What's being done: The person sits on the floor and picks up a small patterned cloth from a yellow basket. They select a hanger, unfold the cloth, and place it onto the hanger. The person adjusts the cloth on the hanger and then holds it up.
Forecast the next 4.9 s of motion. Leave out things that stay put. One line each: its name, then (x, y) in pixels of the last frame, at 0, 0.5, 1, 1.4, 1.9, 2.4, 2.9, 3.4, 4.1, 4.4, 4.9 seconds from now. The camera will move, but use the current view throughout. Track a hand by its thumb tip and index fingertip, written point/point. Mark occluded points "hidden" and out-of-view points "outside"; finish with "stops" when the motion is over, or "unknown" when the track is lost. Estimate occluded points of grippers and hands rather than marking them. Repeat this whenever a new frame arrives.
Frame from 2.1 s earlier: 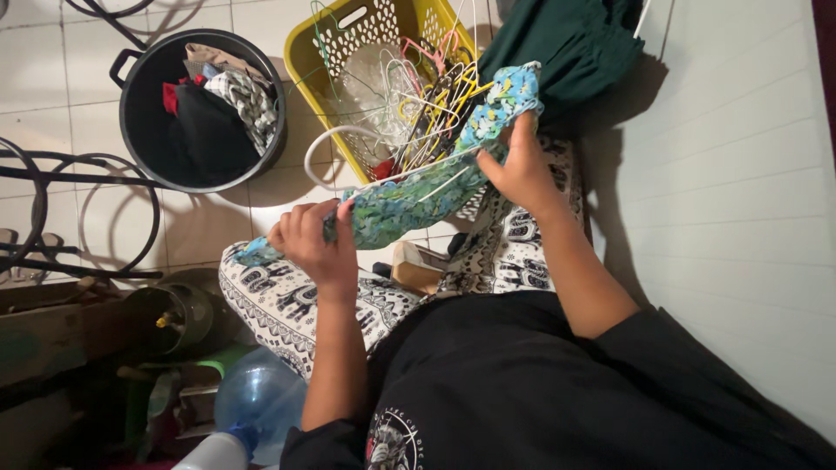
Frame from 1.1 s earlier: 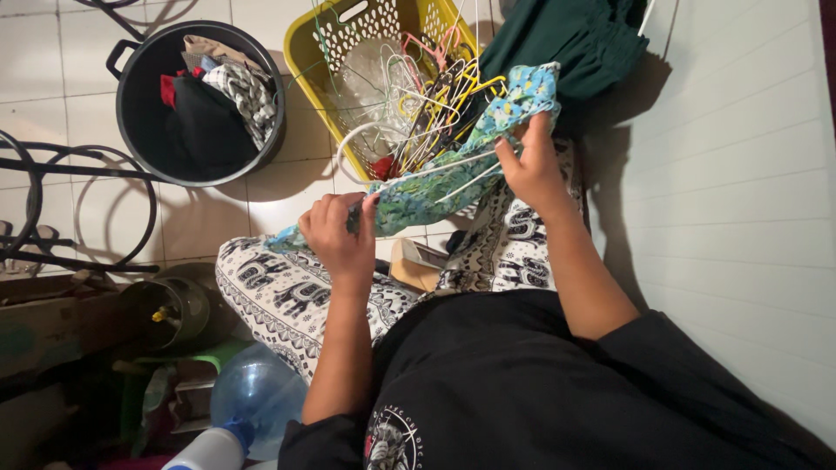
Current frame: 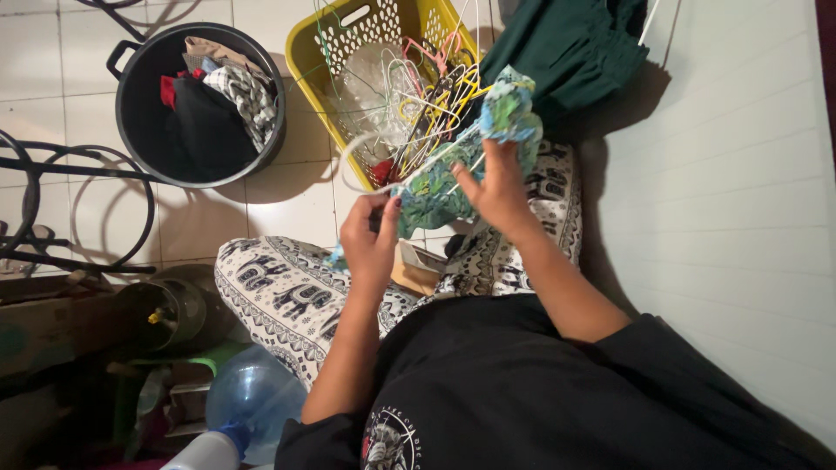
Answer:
blue-green floral cloth: (451, 180) (441, 156) (430, 166) (443, 180) (456, 199) (440, 226) (428, 223) (421, 197) (412, 178) (434, 176) (445, 184)
white wire hanger: (431, 159) (413, 150) (400, 155) (425, 175) (437, 199) (417, 197) (413, 195) (384, 181) (371, 173) (382, 174) (391, 179)
left hand: (395, 202)/(387, 206) (380, 203)/(380, 208) (367, 206)/(366, 213) (392, 209)/(388, 213) (410, 227)/(399, 225) (384, 218)/(374, 221) (371, 219)/(362, 221) (334, 219)/(330, 222) (327, 219)/(325, 223) (340, 217)/(336, 222) (351, 216)/(346, 218)
right hand: (453, 167)/(482, 116) (427, 197)/(454, 145) (462, 182)/(477, 156) (482, 159)/(492, 153) (505, 152)/(511, 147) (485, 177)/(480, 158) (509, 169)/(506, 148) (514, 167)/(515, 158) (477, 195)/(465, 161) (538, 161)/(515, 139) (551, 151)/(534, 121)

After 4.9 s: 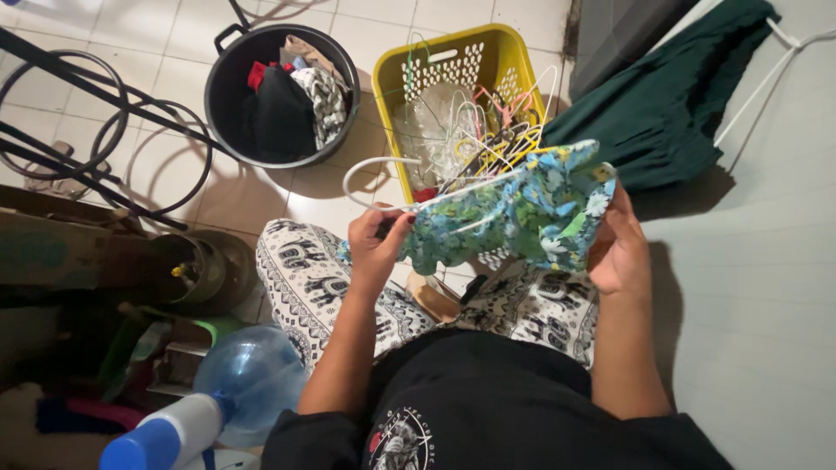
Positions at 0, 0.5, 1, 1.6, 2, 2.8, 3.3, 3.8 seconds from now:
blue-green floral cloth: (503, 215) (481, 224) (510, 234) (493, 243) (487, 237) (464, 254) (467, 250) (465, 265)
white wire hanger: (457, 196) (467, 204) (489, 218) (486, 222) (480, 219) (467, 226) (467, 227) (488, 242)
left hand: (411, 218)/(406, 218) (424, 222)/(419, 219) (440, 231)/(428, 228) (441, 229)/(429, 227) (436, 227)/(424, 224) (443, 234)/(428, 232) (447, 236)/(430, 233) (475, 260)/(457, 250)
right hand: (607, 214)/(597, 183) (550, 226)/(548, 196) (619, 215)/(634, 198) (571, 224)/(583, 195) (578, 221)/(579, 200) (531, 234)/(529, 214) (519, 242)/(516, 222) (490, 270)/(486, 246)

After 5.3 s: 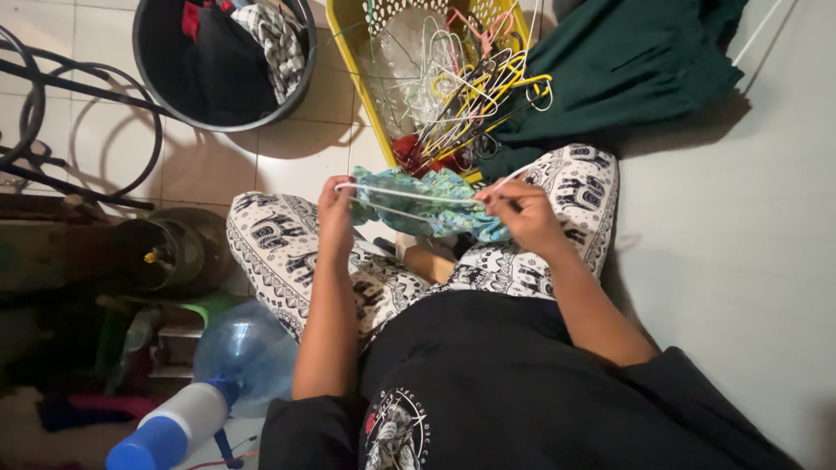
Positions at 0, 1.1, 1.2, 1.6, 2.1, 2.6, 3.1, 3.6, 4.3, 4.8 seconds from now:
blue-green floral cloth: (425, 202) (418, 193) (419, 192) (423, 194) (423, 195) (417, 194) (411, 187) (405, 181) (386, 166) (387, 177)
white wire hanger: (438, 200) (609, 121) (619, 122) (541, 117) (477, 150) (492, 99) (480, 87) (470, 89) stops
green wire hanger: (398, 65) (398, 65) (398, 65) (398, 65) (398, 65) (398, 65) (398, 65) (398, 65) outside (298, 35)
left hand: (352, 185)/(353, 185) (384, 196)/(382, 203) (384, 196)/(382, 203) (383, 195)/(382, 202) (383, 195)/(382, 202) (378, 196)/(378, 201) (382, 183)/(381, 190) (368, 153)/(371, 156) (343, 57)/(349, 61) (405, 120)/(414, 127)
right hand: (492, 200)/(489, 204) (627, 136)/(617, 135) (637, 133)/(627, 131) (557, 163)/(552, 163) (515, 173)/(512, 168) (518, 105)/(513, 99) (498, 119)/(510, 100) (466, 151)/(465, 138) (461, 176)/(456, 165) (455, 174)/(451, 165)

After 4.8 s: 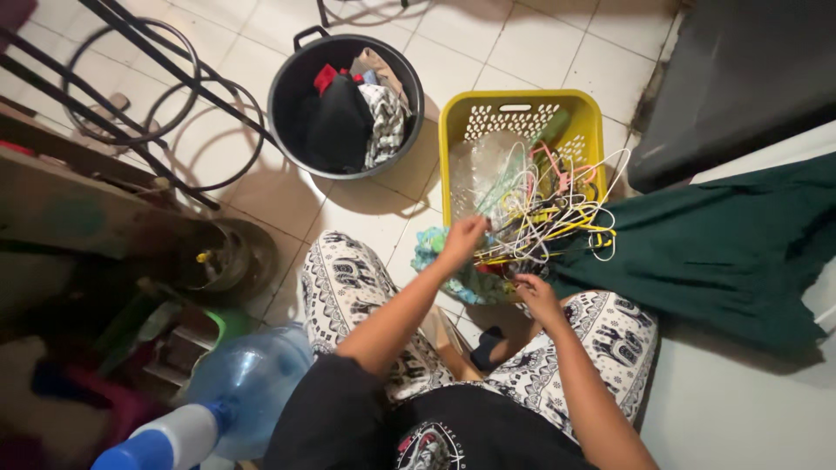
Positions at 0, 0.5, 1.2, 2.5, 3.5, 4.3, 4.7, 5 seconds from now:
blue-green floral cloth: (451, 268) (460, 297) (463, 313) (463, 366) (474, 356) (446, 334) (445, 334) (447, 324)
green wire hanger: (503, 189) (521, 253) (534, 272) (667, 247) (657, 284) (558, 278) (571, 266) (572, 269)
left hand: (485, 222)/(490, 230) (528, 331)/(524, 330) (493, 355)/(493, 311) (523, 295)/(522, 287) (539, 310)/(537, 305) (447, 273)/(449, 270) (469, 280)/(464, 274) (461, 265)/(455, 259)
right hand: (515, 284)/(512, 273) (526, 273)/(513, 273) (542, 275)/(533, 266) (758, 323)/(725, 336) (750, 279)/(706, 323) (581, 296)/(577, 310) (610, 292)/(601, 304) (616, 297)/(606, 309)

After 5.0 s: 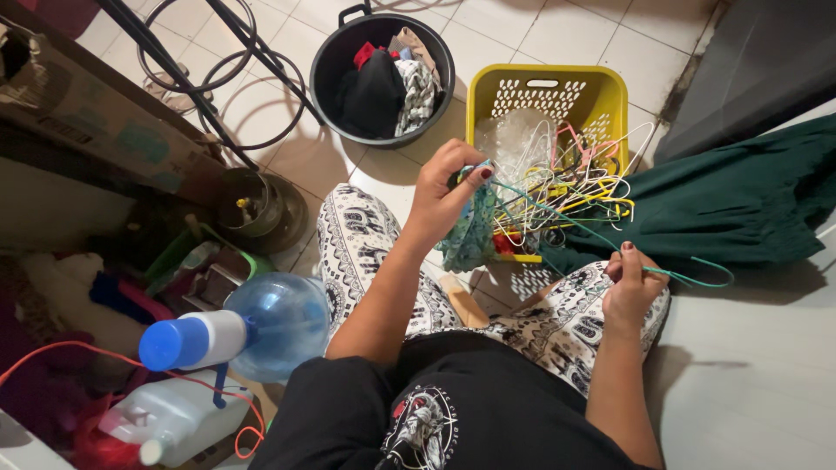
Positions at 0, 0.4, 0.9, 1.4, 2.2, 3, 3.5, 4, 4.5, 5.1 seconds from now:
blue-green floral cloth: (470, 228) (468, 233) (469, 233) (470, 233) (468, 226) (476, 218) (471, 214) (469, 221) (463, 246) (493, 268)
green wire hanger: (588, 232) (588, 231) (592, 233) (595, 233) (582, 234) (575, 230) (578, 230) (582, 233) (585, 214) (605, 213)
left hand: (488, 174)/(483, 169) (493, 178)/(489, 171) (490, 184)/(489, 173) (495, 188)/(494, 177) (483, 176)/(480, 172) (481, 172)/(479, 170) (465, 164)/(468, 165) (471, 170)/(474, 170) (555, 248)/(559, 244) (564, 273)/(555, 247)
right hand: (628, 246)/(617, 257) (630, 243)/(617, 254) (635, 243)/(622, 257) (639, 244)/(624, 256) (623, 244)/(611, 260) (616, 239)/(605, 262) (620, 239)/(607, 262) (628, 243)/(615, 260) (570, 265)/(572, 253) (578, 256)/(582, 258)

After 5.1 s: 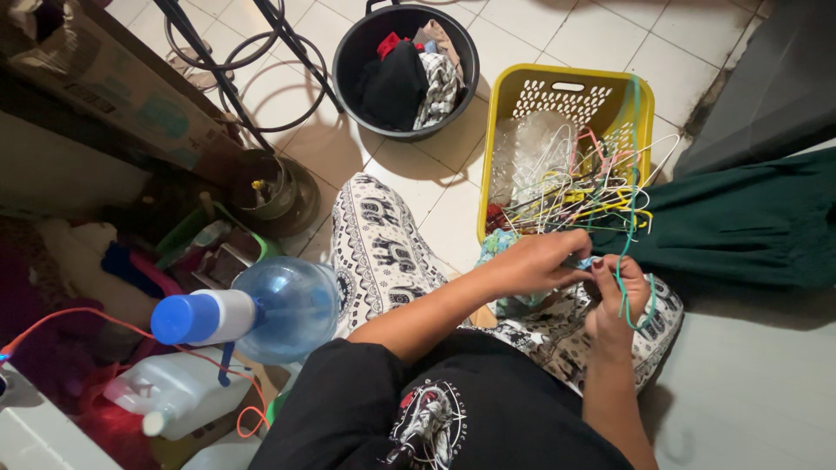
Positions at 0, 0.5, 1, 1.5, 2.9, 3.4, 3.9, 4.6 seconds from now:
blue-green floral cloth: (512, 268) (519, 271) (522, 268) (520, 268) (479, 209) (475, 204) (488, 208) (462, 238)
green wire hanger: (631, 222) (620, 220) (622, 215) (611, 217) (564, 234) (563, 242) (583, 260) (574, 231)
left hand: (586, 278)/(579, 252) (578, 270)/(577, 243) (572, 262)/(572, 245) (558, 250)/(566, 238) (485, 175)/(483, 165) (550, 225)/(552, 214) (570, 254)/(584, 242) (557, 228)/(555, 225)
right hand: (599, 263)/(603, 265) (598, 264)/(602, 267) (601, 265)/(603, 267) (596, 262)/(600, 266) (601, 270)/(593, 279) (575, 267)/(568, 275) (589, 270)/(583, 281) (566, 266)/(574, 252)

